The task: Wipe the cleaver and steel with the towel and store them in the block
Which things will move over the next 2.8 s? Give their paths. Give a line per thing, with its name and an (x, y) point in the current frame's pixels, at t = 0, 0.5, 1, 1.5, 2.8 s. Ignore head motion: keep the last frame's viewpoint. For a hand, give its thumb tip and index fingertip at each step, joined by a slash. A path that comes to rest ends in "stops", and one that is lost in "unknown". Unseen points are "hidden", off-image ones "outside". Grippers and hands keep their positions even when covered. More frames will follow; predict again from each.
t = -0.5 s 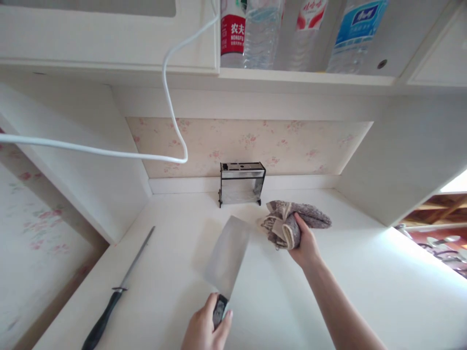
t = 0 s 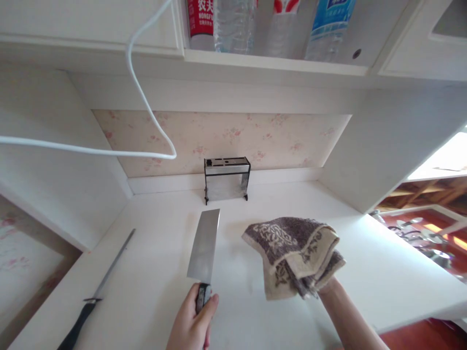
steel cleaver with dark handle: (204, 259) (212, 255) (209, 252) (213, 244) (240, 248)
gray-brown patterned towel: (282, 234) (293, 252) (293, 252) (293, 252) (287, 252)
left hand: (218, 292)/(213, 303) (226, 288)/(222, 295) (226, 271)/(228, 282) (227, 258)/(232, 276) (249, 262)/(244, 270)

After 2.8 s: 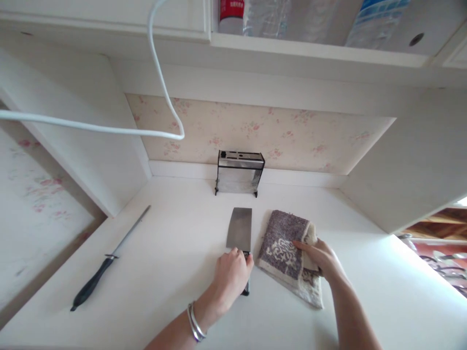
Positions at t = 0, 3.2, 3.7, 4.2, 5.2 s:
steel cleaver with dark handle: (241, 238) (234, 215) stops
black-handled honing steel: (113, 255) hidden (243, 261) (234, 275) (227, 267)
gray-brown patterned towel: (290, 253) (228, 259) (239, 250) (253, 248) (295, 210)
right hand: (296, 241)/(303, 240) (231, 279)/(232, 260) (245, 247)/(245, 246) (270, 255)/(260, 252) (301, 205)/(296, 199)

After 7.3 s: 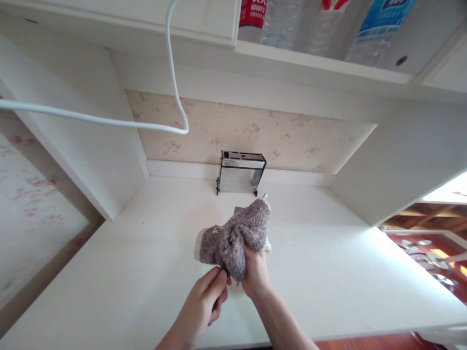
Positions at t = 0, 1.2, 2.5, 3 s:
black-handled honing steel: (232, 260) (234, 259) (208, 251) (212, 247)
gray-brown patterned towel: (235, 239) (245, 232) hidden (313, 251)
left hand: (228, 271)/(226, 291) (234, 274)/(233, 290) (210, 269)/(206, 274) (208, 264)/(209, 265)
right hand: (239, 238)/(240, 232) (244, 228)/(245, 220) unknown

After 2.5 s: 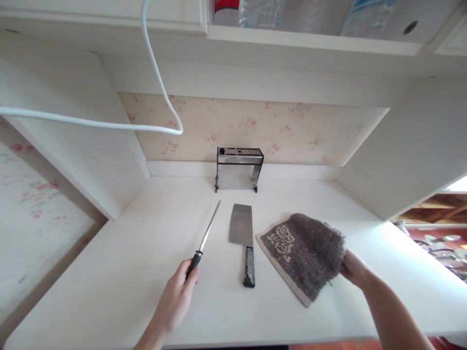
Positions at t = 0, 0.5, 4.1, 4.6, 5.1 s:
black-handled honing steel: (201, 249) (208, 245) (215, 248) (211, 152) (228, 130)
left hand: (201, 266)/(199, 271) (203, 261)/(204, 262) (196, 277)/(215, 276) (192, 150)/(180, 143) (217, 115)/(210, 111)

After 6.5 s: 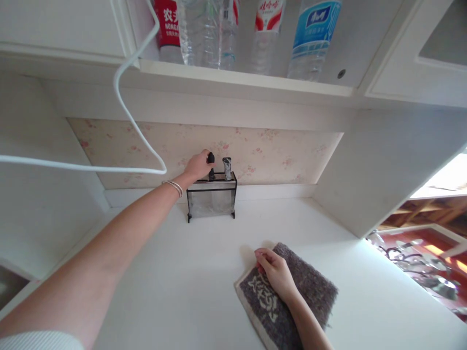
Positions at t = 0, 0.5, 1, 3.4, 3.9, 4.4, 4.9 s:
black-handled honing steel: (212, 176) (213, 178) (279, 178) stops
gray-brown patterned towel: (286, 295) (286, 295) (286, 295) (283, 294) (320, 297) (355, 287) (350, 297)
left hand: (214, 166)/(212, 159) (218, 166)/(211, 158) (185, 175)/(185, 179) (220, 272)/(221, 265) (184, 308)/(189, 305) (184, 314)/(189, 313) (172, 311)/(184, 296)
right hand: (257, 253)/(253, 255) (258, 253)/(254, 256) (252, 255)/(248, 259) (262, 260)/(263, 247) (299, 301)/(287, 283) (341, 290)/(331, 285) (172, 295)/(168, 302)

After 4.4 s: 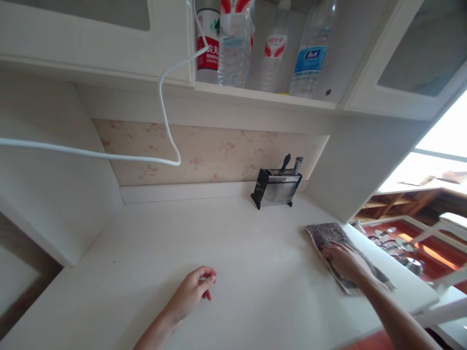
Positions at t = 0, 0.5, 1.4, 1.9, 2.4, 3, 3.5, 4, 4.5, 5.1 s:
left hand: (216, 278)/(217, 279) (204, 279)/(210, 269) stops
right hand: (333, 259)/(325, 256) (201, 267)/(198, 274) (202, 272)/(192, 277) stops

